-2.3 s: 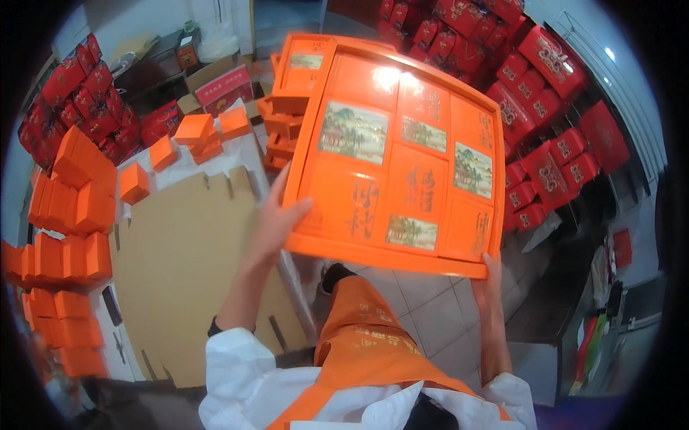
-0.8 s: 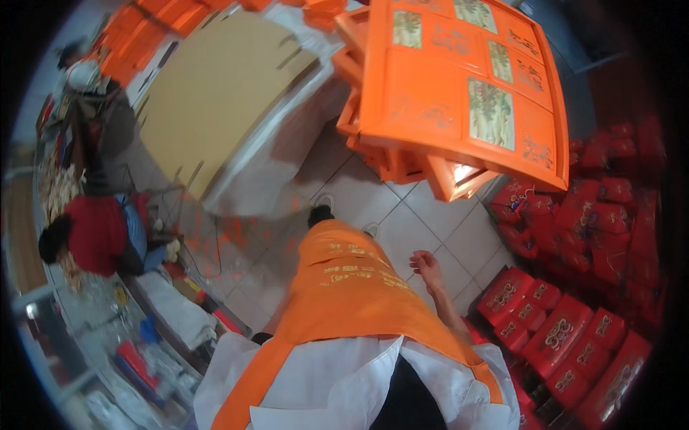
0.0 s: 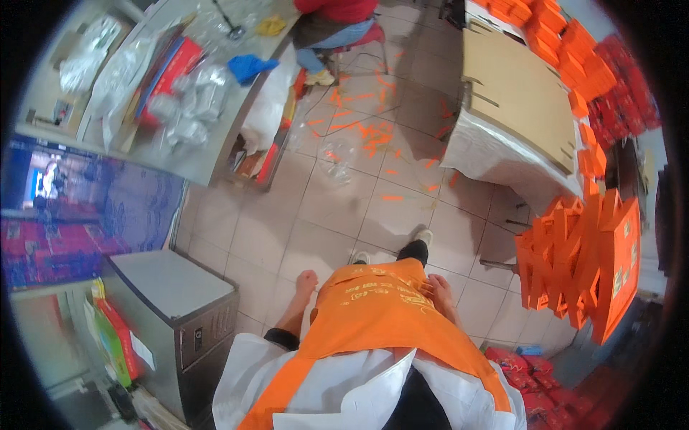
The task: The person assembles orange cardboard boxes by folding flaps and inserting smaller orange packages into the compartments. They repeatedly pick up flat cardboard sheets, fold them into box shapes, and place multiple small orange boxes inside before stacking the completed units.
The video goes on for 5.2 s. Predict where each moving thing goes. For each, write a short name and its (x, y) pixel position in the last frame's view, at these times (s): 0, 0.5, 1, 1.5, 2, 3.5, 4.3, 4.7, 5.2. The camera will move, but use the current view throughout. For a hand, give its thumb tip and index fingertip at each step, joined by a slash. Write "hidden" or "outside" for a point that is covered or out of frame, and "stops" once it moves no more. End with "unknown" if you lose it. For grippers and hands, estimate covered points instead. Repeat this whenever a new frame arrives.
left hand: (316, 273)/(318, 273) (318, 290)/(321, 294) (310, 220)/(311, 226) (295, 166)/(296, 169) (314, 117)/(318, 121) outside outside outside outside
right hand: (433, 276)/(430, 277) (398, 239)/(398, 239) (381, 83)/(374, 87) outside outside outside outside outside outside

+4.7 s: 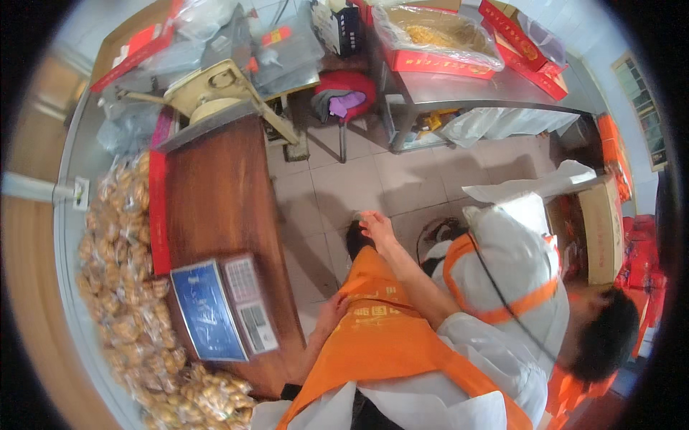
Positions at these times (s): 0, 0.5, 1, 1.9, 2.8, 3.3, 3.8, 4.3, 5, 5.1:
stool with red cushion: (348, 89) (348, 89) (348, 89) (344, 92) (391, 127) (402, 167) (363, 243) (359, 313) (408, 401) (420, 414)
left hand: (342, 298)/(340, 291) (326, 211)/(325, 213) (302, 155)/(305, 160) (278, 59)/(266, 58) (332, 110)/(332, 115) (413, 126)/(414, 124) (420, 227)/(404, 229) (414, 309)/(397, 304) (442, 378)/(438, 372) (439, 409)/(449, 406)
right hand: (365, 215)/(362, 216) (345, 134)/(347, 137) (326, 116)/(328, 120) (358, 111)/(360, 117) (384, 144)/(384, 148) (387, 180)/(389, 185) (336, 258)/(341, 261) (322, 319)/(327, 316) (379, 415)/(379, 408) (393, 426)/(394, 420)

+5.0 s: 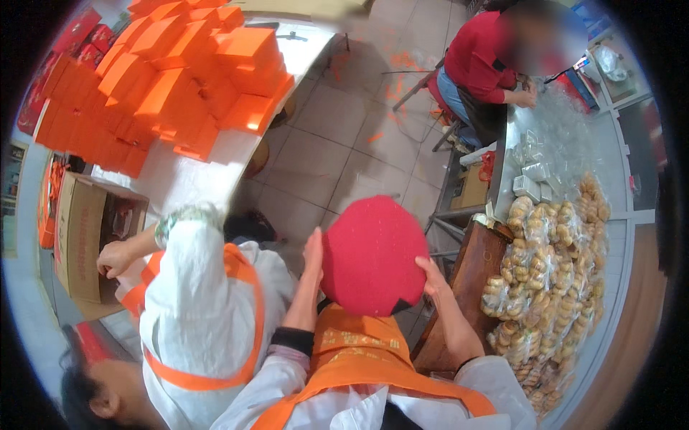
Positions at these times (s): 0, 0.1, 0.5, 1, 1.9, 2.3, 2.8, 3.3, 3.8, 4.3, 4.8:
stool with red cushion: (374, 256) (374, 226) (359, 133) (359, 76) (396, 23) (419, 2) outside outside outside stops
cardboard box sheet with orange underside: (301, 8) (301, 8) (301, 8) (301, 8) (301, 8) (301, 8) (301, 8) (301, 8) (301, 8) outside outside
left hand: (320, 229)/(321, 230) (349, 204)/(334, 193) (296, 151)/(281, 147) (304, 110)/(304, 128) (377, 21)/(371, 22) outside outside outside outside (300, 15)/(290, 25) (298, 15)/(291, 25)
right hand: (416, 257)/(410, 246) (415, 226)/(409, 217) (396, 138)/(388, 139) (392, 79)/(386, 86) (424, 37)/(419, 43) (436, 6)/(435, 11) outside outside outside outside outside

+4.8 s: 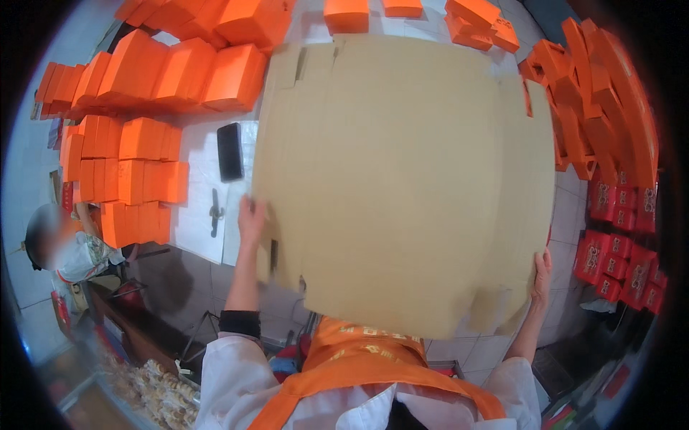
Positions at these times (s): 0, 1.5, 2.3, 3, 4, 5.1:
cardboard box sheet with orange underside: (401, 183) (408, 202) (410, 215) (414, 193) (404, 219) (401, 226)
left hand: (263, 201)/(248, 195) (336, 231)/(317, 203) (325, 285)/(332, 268) (358, 258)/(354, 250) (348, 290)/(363, 277) (348, 298)/(366, 291)
right hand: (536, 252)/(534, 244) (498, 248)/(520, 225) (504, 245)/(521, 221) (508, 269)/(498, 255) (465, 288)/(465, 281) (464, 290)/(459, 280)

